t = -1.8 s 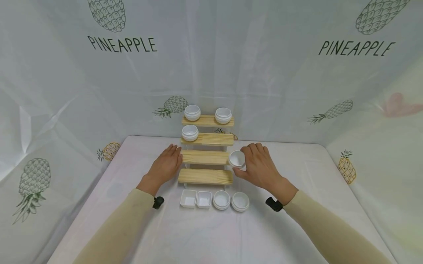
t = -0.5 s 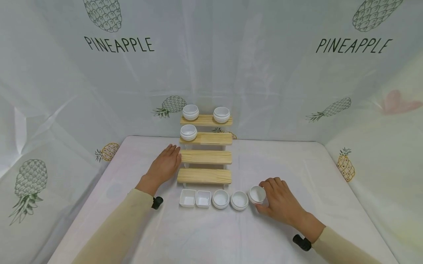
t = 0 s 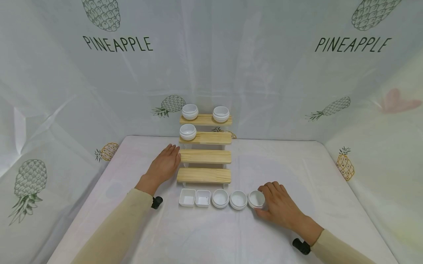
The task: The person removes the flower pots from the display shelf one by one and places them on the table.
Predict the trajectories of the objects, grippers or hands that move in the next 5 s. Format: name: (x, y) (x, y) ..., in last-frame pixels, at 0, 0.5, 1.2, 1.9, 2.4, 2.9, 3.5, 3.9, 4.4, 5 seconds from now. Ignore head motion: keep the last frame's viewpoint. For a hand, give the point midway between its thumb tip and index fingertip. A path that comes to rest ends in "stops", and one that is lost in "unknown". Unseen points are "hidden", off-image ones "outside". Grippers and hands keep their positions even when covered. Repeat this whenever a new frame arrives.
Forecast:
round white flower pot: (188, 132) (188, 132) (188, 132) (188, 132) (188, 132) (187, 132) (187, 132) (188, 134) (193, 136) (204, 143)
right hand: (260, 203) (259, 204) (255, 195) (218, 146) (192, 134) (188, 131) (188, 131) (191, 136) (196, 138) (208, 144)

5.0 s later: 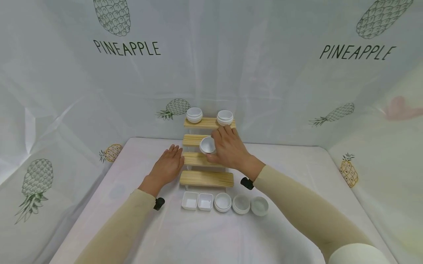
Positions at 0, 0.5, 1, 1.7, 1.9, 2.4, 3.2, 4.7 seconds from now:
round white flower pot: (208, 146) (221, 155) (241, 167) (272, 185) (278, 192) (279, 205) stops
right hand: (212, 147) (225, 158) (245, 168) (277, 189) (284, 195) (285, 209) (284, 209) (241, 134)

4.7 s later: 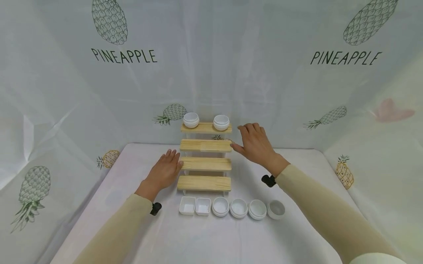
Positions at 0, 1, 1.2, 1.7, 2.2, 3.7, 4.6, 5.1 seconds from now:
round white flower pot: (221, 122) (221, 122) (221, 122) (222, 126) (226, 131) (250, 156) (282, 178) (295, 194)
right hand: (237, 138) (225, 124) (225, 125) (227, 128) (230, 133) (255, 159) (288, 181) (300, 197)

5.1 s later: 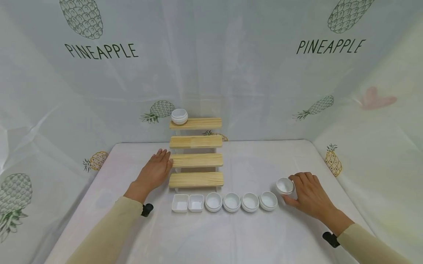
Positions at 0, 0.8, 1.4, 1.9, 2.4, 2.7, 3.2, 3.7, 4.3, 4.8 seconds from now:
round white flower pot: (285, 186) (286, 200) (286, 201) (282, 202) stops
right hand: (291, 189) (292, 203) (292, 205) (290, 199) (264, 161) (233, 143) (199, 119) (182, 117) (178, 116) (180, 120)

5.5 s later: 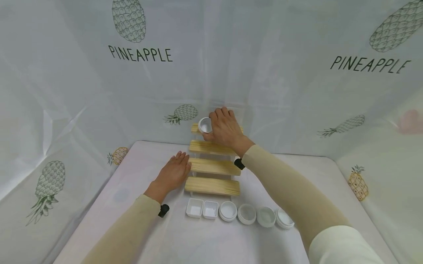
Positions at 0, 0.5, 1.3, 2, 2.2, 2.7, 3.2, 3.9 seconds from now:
round white flower pot: (206, 126) (212, 130) (227, 141) (258, 156) (270, 165) (300, 186) (327, 208) (325, 218)
right hand: (209, 127) (215, 132) (231, 142) (262, 158) (274, 167) (306, 189) (332, 212) (330, 222)

